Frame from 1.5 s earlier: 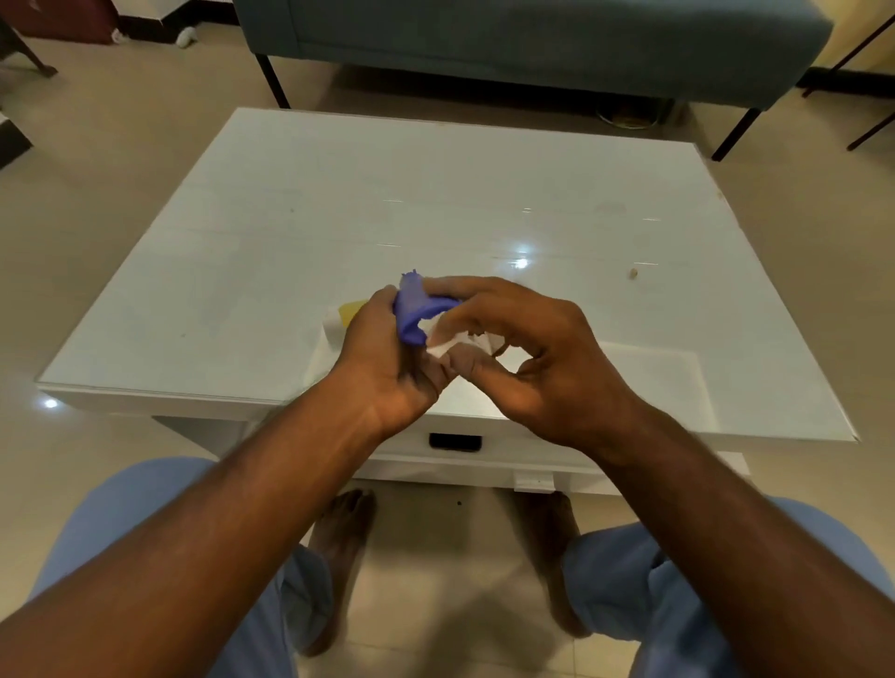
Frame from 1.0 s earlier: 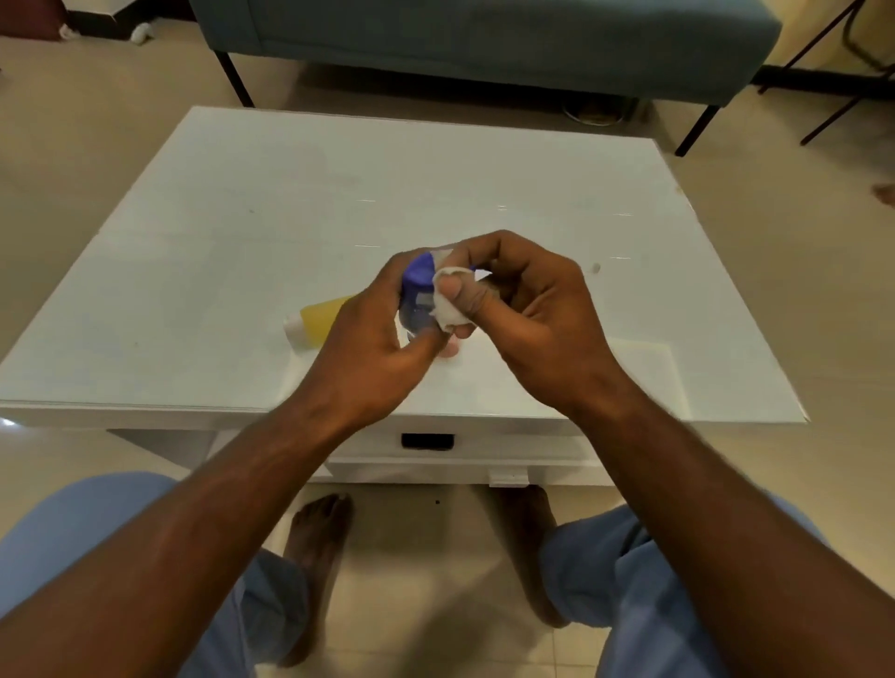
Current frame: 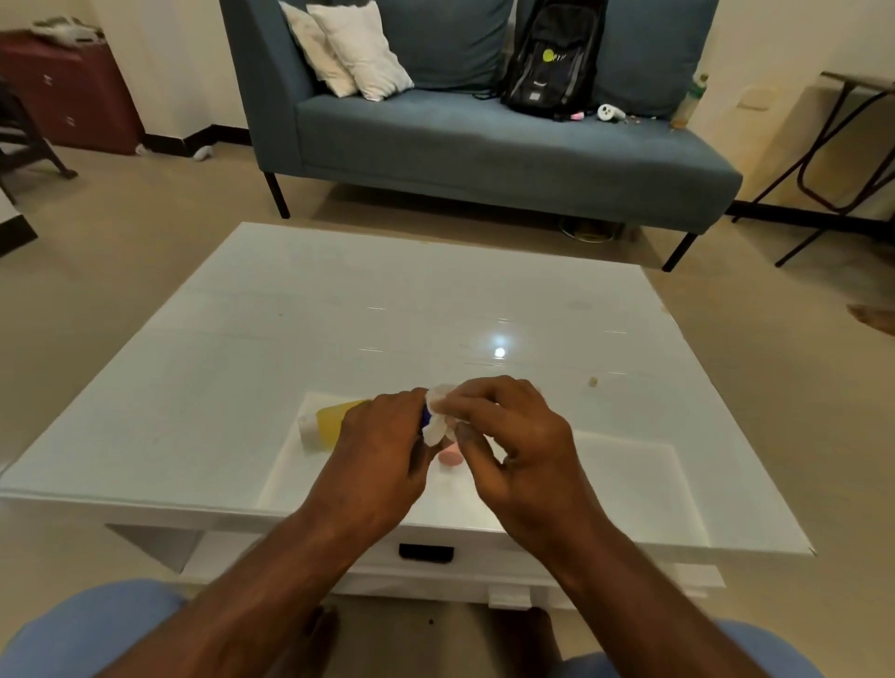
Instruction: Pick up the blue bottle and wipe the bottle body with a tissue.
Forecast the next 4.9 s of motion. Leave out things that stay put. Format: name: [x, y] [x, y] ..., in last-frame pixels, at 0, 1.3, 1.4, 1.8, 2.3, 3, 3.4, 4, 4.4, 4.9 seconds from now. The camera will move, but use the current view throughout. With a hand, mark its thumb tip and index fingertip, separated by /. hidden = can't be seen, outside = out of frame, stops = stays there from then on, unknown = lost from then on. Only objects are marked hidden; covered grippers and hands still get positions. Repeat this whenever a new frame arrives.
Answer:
blue bottle: [424, 417] [428, 411] [428, 418] [427, 421] [433, 399] [432, 404] [420, 399] [425, 409] stops
white tissue: [439, 417] [455, 403] [452, 407] [449, 406] [512, 384] [478, 403] [459, 419] [464, 411] [472, 398] [464, 417]
left hand: [440, 436]/[438, 405] [431, 434]/[428, 398] [433, 436]/[430, 402] [432, 440]/[432, 408] [434, 419]/[430, 371] [434, 426]/[426, 378] [425, 424]/[415, 374] [432, 429]/[424, 381] stops
right hand: [462, 422]/[443, 402] [473, 415]/[470, 401] [471, 420]/[469, 407] [469, 420]/[467, 405] [524, 376]/[519, 365] [478, 405]/[483, 377] [450, 432]/[452, 396] [458, 430]/[451, 387] [482, 397]/[474, 376] [461, 425]/[454, 394]

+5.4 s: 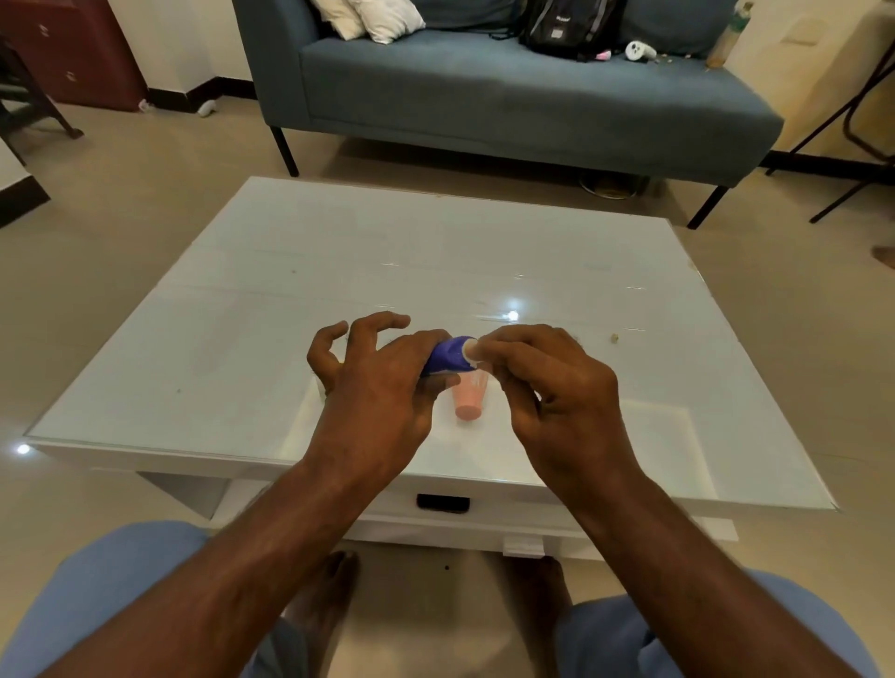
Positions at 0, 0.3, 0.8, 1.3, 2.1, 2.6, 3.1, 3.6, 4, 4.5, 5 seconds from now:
blue bottle: [446, 356] [446, 370] [447, 345] [427, 320] [430, 339] [416, 367] [451, 435] [440, 429] [439, 428] [427, 409] [418, 394]
white tissue: [473, 352] [460, 360] [503, 354] [477, 368] [511, 360] [492, 386] [464, 379] [469, 409] [466, 402] [449, 448] [441, 453]
left hand: [446, 385]/[438, 342] [454, 387]/[452, 350] [455, 365]/[441, 324] [441, 331]/[434, 296] [406, 315]/[409, 299] [359, 312]/[417, 308] [442, 348]/[483, 388] [432, 346]/[473, 385] [431, 347]/[471, 383] [408, 340]/[457, 365] [391, 329]/[442, 348]
right hand: [495, 372]/[485, 346] [486, 379]/[473, 354] [523, 359]/[510, 345] [476, 372]/[469, 354] [495, 358]/[487, 349] [482, 371]/[465, 373] [463, 387]/[466, 367] [456, 417]/[471, 402] [461, 411]/[479, 402] [437, 448]/[455, 439] [426, 467]/[435, 434]

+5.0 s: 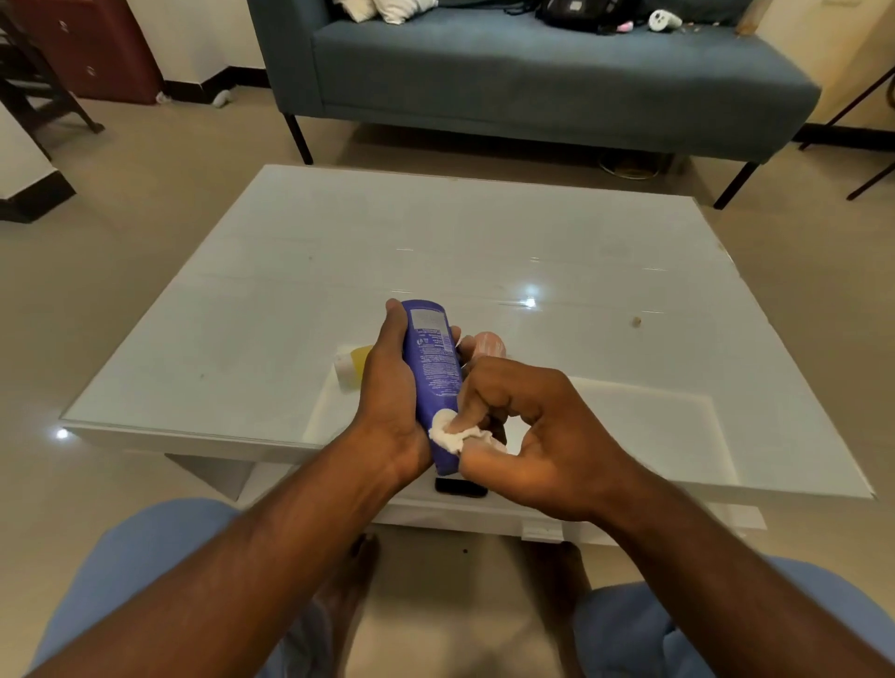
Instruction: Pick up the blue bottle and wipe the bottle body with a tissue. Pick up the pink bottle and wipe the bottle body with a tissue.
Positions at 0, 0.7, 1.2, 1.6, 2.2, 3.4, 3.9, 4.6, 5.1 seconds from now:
blue bottle: [435, 377] [427, 356] [431, 335] [475, 365] [476, 348] [472, 364] [481, 387] [446, 369] [445, 363]
white tissue: [459, 435] [530, 348] [512, 352] [521, 334] [517, 337] [516, 346] [506, 352] [566, 338] [535, 356]
yellow bottle with white cap: [355, 365] [355, 365] [355, 365] [355, 365] [355, 365] [355, 365] [355, 365] [369, 349] [368, 346]
left hand: [408, 311]/[459, 331] [400, 295]/[419, 314] [398, 297]/[410, 301] [505, 387]/[490, 326] [492, 370]/[481, 329] [505, 378]/[485, 340] [519, 396]/[497, 381] [469, 416]/[437, 342] [432, 410]/[438, 369]
right hand: [444, 449]/[453, 416] [530, 337]/[527, 336] [478, 378]/[495, 342] [508, 341]/[507, 324] [489, 364]/[502, 298] [520, 347]/[519, 309] [505, 353]/[501, 329] [541, 331]/[537, 317] [511, 352]/[510, 341]

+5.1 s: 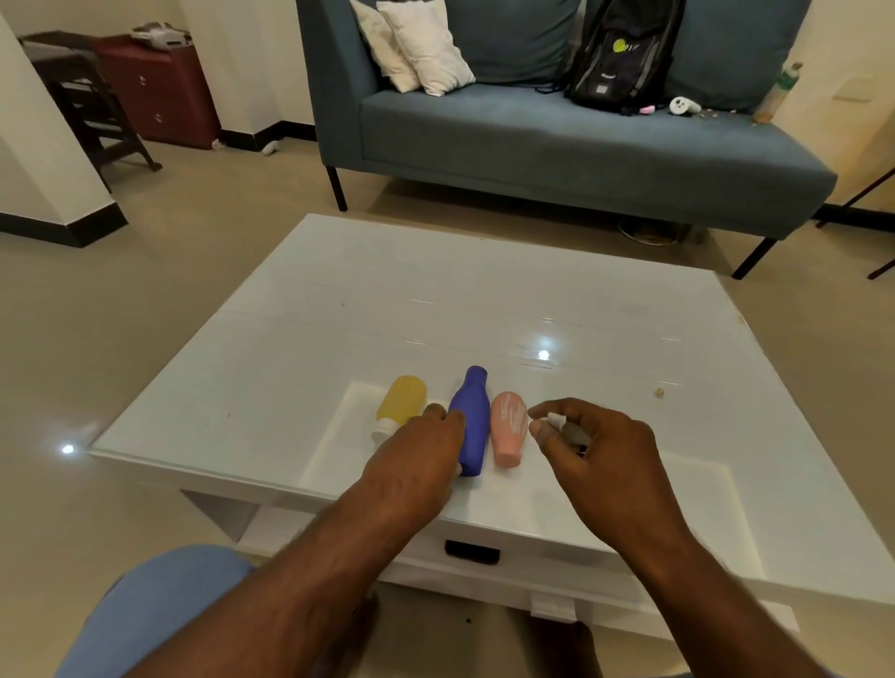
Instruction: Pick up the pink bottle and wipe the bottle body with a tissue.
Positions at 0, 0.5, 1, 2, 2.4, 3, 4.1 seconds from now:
white tissue: [559, 425] [559, 449] hidden hidden hidden hidden [540, 405]
pink bottle: [508, 426] [508, 426] [509, 428] [527, 436] [524, 437] [534, 423] [524, 464]
yellow bottle with white cap: [400, 405] [407, 398] [418, 401] [422, 404] [421, 402] hidden [430, 395]
left hand: [451, 468]/[460, 427] [444, 470]/[422, 411] [454, 478]/[434, 425] [458, 483]/[439, 427] [459, 473]/[439, 425] [468, 424]/[448, 381] [511, 419]/[509, 408]
right hand: [536, 420]/[535, 407] [533, 442]/[520, 425] [521, 454]/[495, 433] [536, 475]/[523, 446] [543, 450]/[559, 450] [551, 433]/[570, 449] [524, 405]/[516, 375]

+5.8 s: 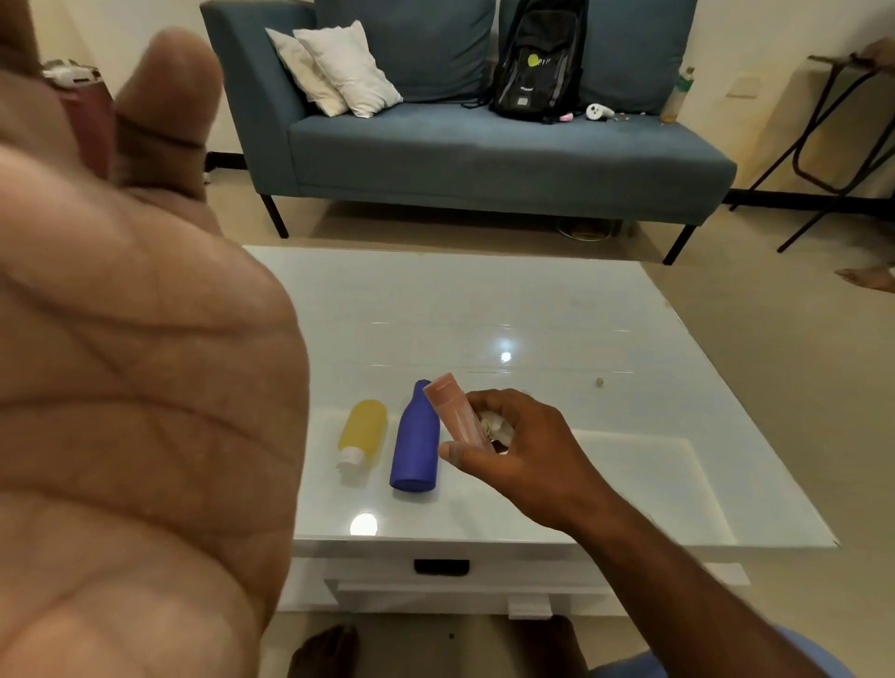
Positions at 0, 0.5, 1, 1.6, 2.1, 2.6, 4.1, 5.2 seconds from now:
white tissue: [495, 429] [493, 430] [491, 430] [487, 407] [485, 425] hidden hidden [469, 443]
pink bottle: [457, 414] [456, 416] [456, 418] [449, 440] [452, 439] [432, 426] [432, 410] [445, 418]
right hand: [444, 445]/[459, 398] [442, 447]/[456, 402] [439, 447]/[456, 395] [491, 397]/[471, 371] [461, 428]/[455, 399] [451, 451]/[431, 394] [444, 449]/[414, 452] [453, 428]/[449, 395]

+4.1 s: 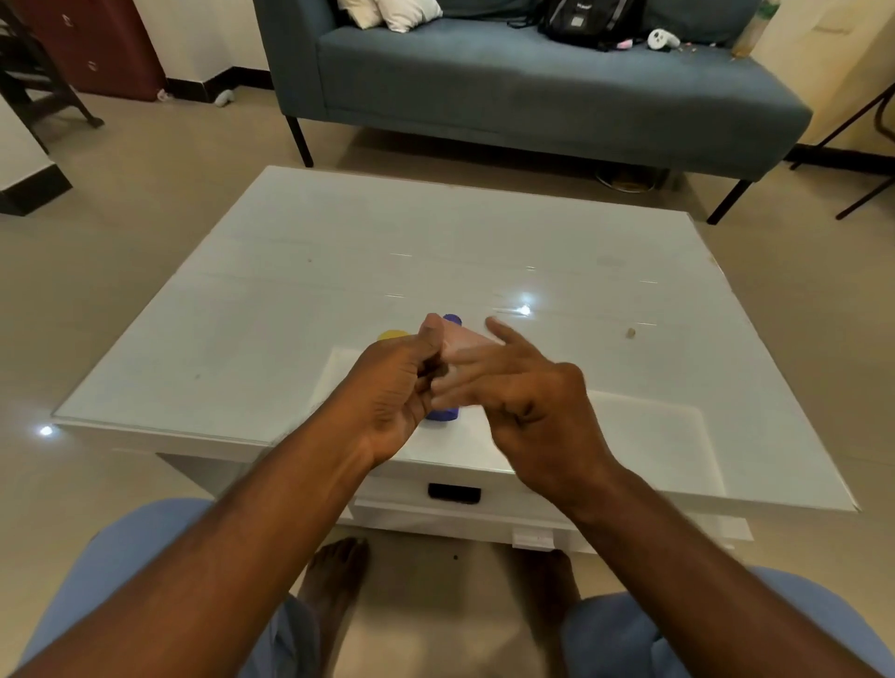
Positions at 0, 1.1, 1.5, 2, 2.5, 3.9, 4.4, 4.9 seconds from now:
white tissue: hidden [500, 372] [516, 364] [480, 363] [470, 375] [464, 374] [545, 337] [484, 342]
pink bottle: [463, 340] [478, 346] [462, 353] [481, 399] [466, 391] [435, 360] [483, 358] [489, 382]
left hand: [436, 323]/[453, 343] [444, 298]/[450, 337] [424, 290]/[423, 362] [451, 319]/[436, 378] [415, 311]/[420, 379] [390, 323]/[411, 360] [411, 292]/[425, 353] [429, 303]/[439, 353]
right hand: [475, 376]/[444, 376] [486, 356]/[483, 324] [494, 360]/[489, 331] [494, 353]/[481, 368] [438, 411]/[448, 348] [472, 385]/[451, 357] [553, 339]/[540, 302] [512, 337]/[476, 321]

